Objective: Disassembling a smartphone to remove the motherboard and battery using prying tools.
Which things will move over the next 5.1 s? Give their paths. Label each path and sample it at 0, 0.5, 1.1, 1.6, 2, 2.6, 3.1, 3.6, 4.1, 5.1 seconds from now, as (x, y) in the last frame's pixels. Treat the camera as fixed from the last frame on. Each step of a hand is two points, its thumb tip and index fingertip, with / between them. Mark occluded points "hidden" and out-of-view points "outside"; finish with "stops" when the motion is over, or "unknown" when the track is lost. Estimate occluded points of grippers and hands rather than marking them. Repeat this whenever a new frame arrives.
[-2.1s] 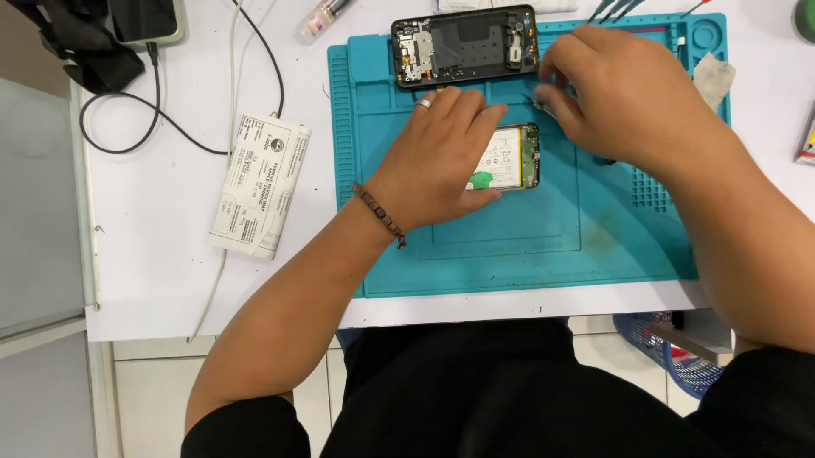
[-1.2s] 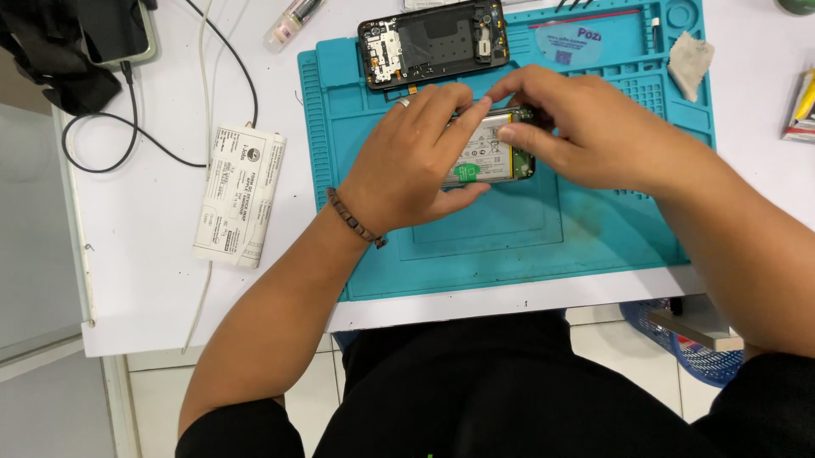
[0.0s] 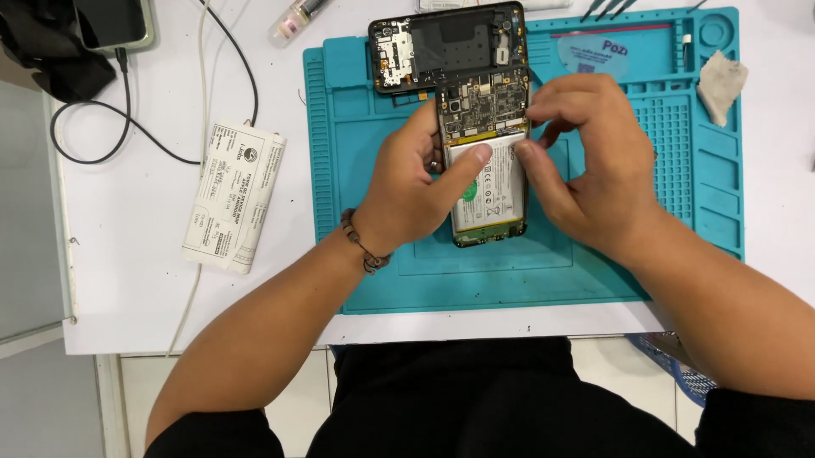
opened smartphone body with white battery: (485, 158) (483, 163) (481, 159) (483, 156) (484, 159) (488, 165) (488, 167) (491, 170) (492, 174) (492, 177)
smartphone motherboard: (484, 104) (484, 112) (484, 111) (484, 110) (487, 112) (491, 116) (491, 118) stops
left hand: (486, 150)/(483, 111) (484, 155)/(485, 112) (482, 151)/(482, 107) (482, 146)/(484, 107) (487, 151)/(490, 114) (489, 158)/(488, 111) (492, 162)/(493, 122) (496, 167)/(496, 123) (495, 182)/(497, 122) (497, 186)/(499, 130)
right hand: (524, 138)/(536, 112) (521, 137)/(525, 133) (520, 136)/(524, 129) (517, 133)/(522, 125) (518, 137)/(523, 129) (514, 140)/(520, 130) (513, 137)/(516, 131) (516, 139)/(519, 130) (496, 150)/(500, 140) (497, 147)/(501, 143)

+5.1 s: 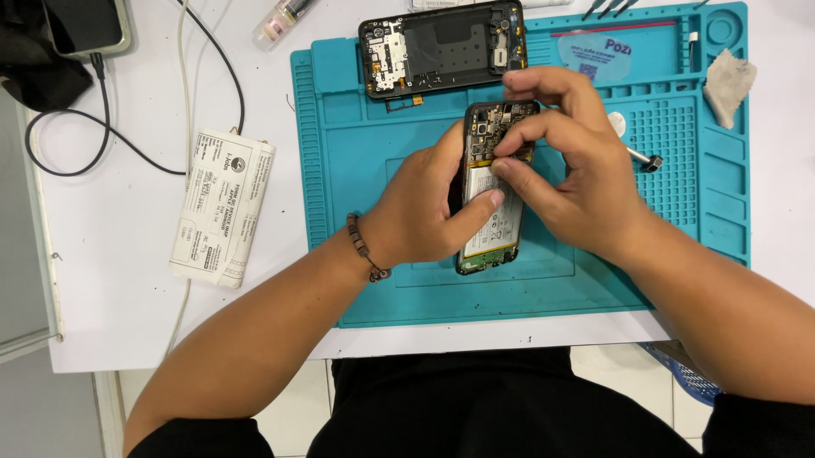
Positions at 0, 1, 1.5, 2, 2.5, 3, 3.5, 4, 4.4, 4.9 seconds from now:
left hand: (498, 196)/(500, 137) (500, 198)/(497, 147) (499, 199)/(501, 137) (499, 198)/(501, 142) (499, 200)/(499, 147) (501, 200)/(502, 131) (486, 172)/(495, 104) (487, 177)/(491, 102) (489, 180)/(493, 102) (490, 183)/(496, 104)
right hand: (498, 156)/(502, 152) (501, 157)/(505, 156) (493, 163)/(491, 156) (493, 163)/(491, 154) (494, 157)/(492, 156) (495, 161)/(495, 161) (569, 105)/(571, 89) (549, 117)/(548, 103) (542, 120)/(542, 103) (544, 117)/(548, 107)

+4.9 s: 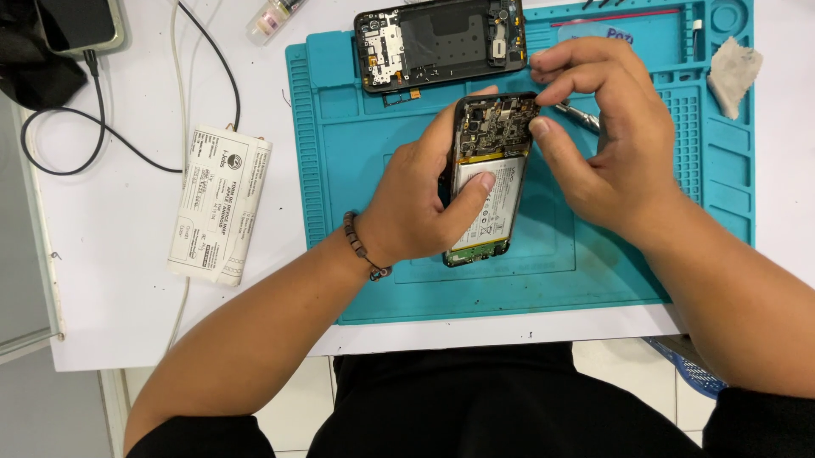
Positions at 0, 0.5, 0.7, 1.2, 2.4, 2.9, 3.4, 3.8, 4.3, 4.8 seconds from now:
smartphone motherboard: (497, 127) (497, 135) (496, 134) (496, 133) (497, 127) (496, 134) (494, 130) (491, 134) (489, 130) (539, 100)
left hand: (488, 178)/(493, 97) (489, 176)/(492, 94) (488, 172)/(491, 94) (487, 167)/(487, 90) (488, 161)/(486, 76) (483, 150)/(492, 134) (476, 147)/(484, 132) (481, 150)/(481, 143) (483, 147)/(480, 137) (497, 175)/(487, 106)
right hand: (543, 110)/(547, 99) (541, 119)/(558, 114) (548, 121)/(568, 105) (543, 121)/(544, 113) (535, 122)/(547, 118) (532, 139)/(549, 99) (516, 138)/(537, 131) (515, 142)/(538, 138) (511, 152)/(527, 140) (582, 103)/(593, 86)

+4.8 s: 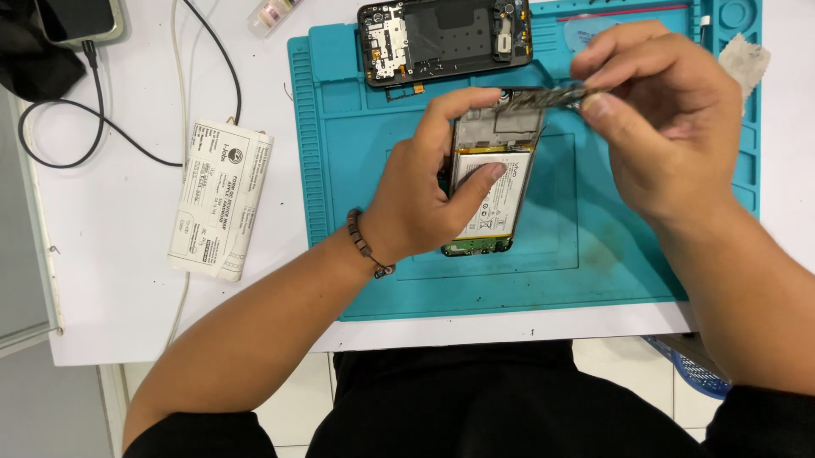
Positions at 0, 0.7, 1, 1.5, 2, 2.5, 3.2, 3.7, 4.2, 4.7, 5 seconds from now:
opened smartphone body with white battery: (490, 173) (488, 174) (489, 172) (466, 178) (465, 185) (465, 188) stops
smartphone motherboard: (544, 97) (541, 123) (539, 119) (544, 122) (543, 159) (540, 173) (515, 147) (535, 148) (525, 149) (528, 127) (517, 123)
left hand: (500, 172)/(491, 102) (497, 167)/(471, 68) (498, 162)/(475, 67) (458, 113)/(446, 106) (468, 121)/(436, 116) (468, 125)/(433, 123) (463, 143)/(456, 166) (471, 156)/(482, 105) (484, 169)/(496, 124) (485, 145)/(480, 119) (478, 144)/(466, 167)
right hand: (587, 100)/(599, 83) (607, 138)/(603, 112) (585, 117)/(596, 108) (584, 114)/(603, 88) (615, 136)/(592, 167) (615, 145)/(593, 177) (583, 143)/(588, 110) (566, 142)/(578, 149) (568, 135)/(573, 152) (541, 147)/(569, 127) (558, 135)/(556, 109)

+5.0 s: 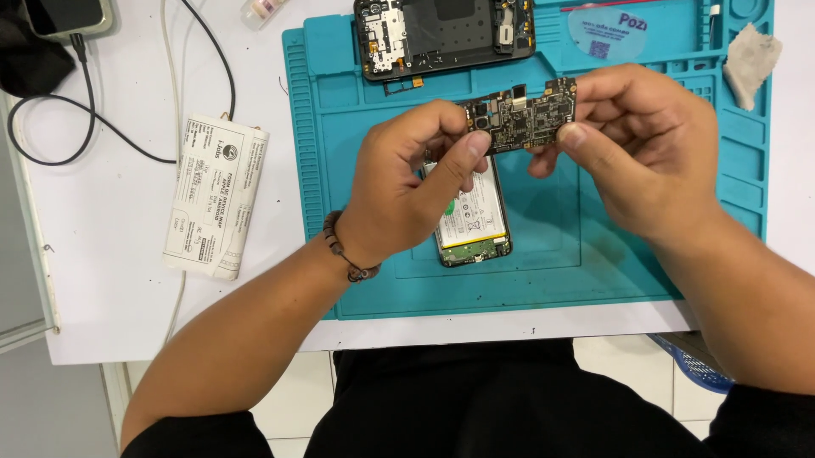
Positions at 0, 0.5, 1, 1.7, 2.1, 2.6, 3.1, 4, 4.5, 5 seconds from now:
smartphone motherboard: (520, 118) (515, 122) (517, 126) (519, 128) (518, 130) (502, 149) (524, 144) (511, 129) (503, 136) (502, 135)
left hand: (479, 141)/(466, 164) (478, 142)/(463, 168) (479, 147)/(464, 173) (480, 148)/(461, 175) (478, 150)/(476, 150) (485, 149)/(479, 162) (473, 145)/(489, 118) (484, 143)/(494, 141) (478, 143)/(489, 147) (472, 146)/(481, 156)
right hand: (562, 131)/(560, 103) (572, 133)/(555, 99) (570, 128)/(559, 106) (567, 125)/(564, 108) (563, 126)/(561, 114) (543, 145)/(544, 130) (565, 113)/(548, 102) (523, 146)/(550, 104) (517, 154)/(541, 107) (514, 155)/(537, 110)

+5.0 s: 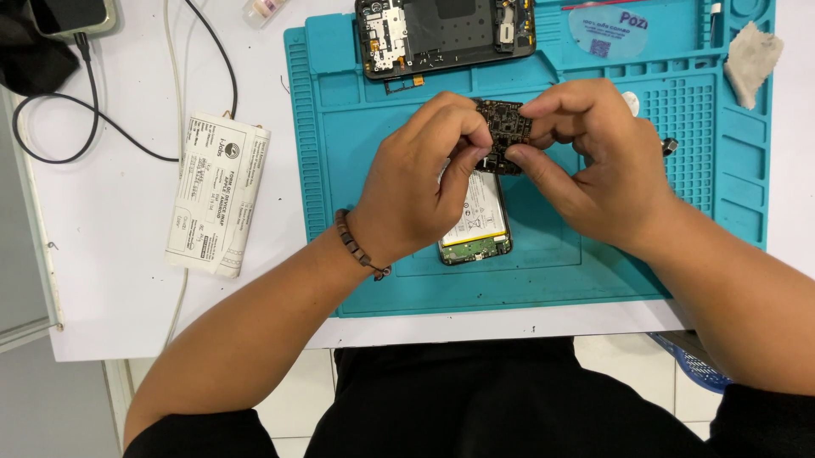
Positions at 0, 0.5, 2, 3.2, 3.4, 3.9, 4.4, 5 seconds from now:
smartphone motherboard: (503, 134) (519, 114) (515, 123) (522, 118) (522, 117) (514, 125) (523, 112) (515, 113)
left hand: (472, 144)/(481, 153) (405, 56)/(418, 67) (372, 26)/(372, 1) (488, 138)/(487, 142) (488, 137)/(486, 139) (477, 139)/(480, 149) (485, 142)/(484, 149) (410, 39)/(416, 39)
right hand: (515, 154)/(538, 108) (530, 129)/(562, 82) (526, 135)/(560, 77) (529, 135)/(556, 77) (526, 133)/(558, 77) (520, 143)/(549, 88) (527, 124)/(561, 74) (522, 131)/(550, 77)

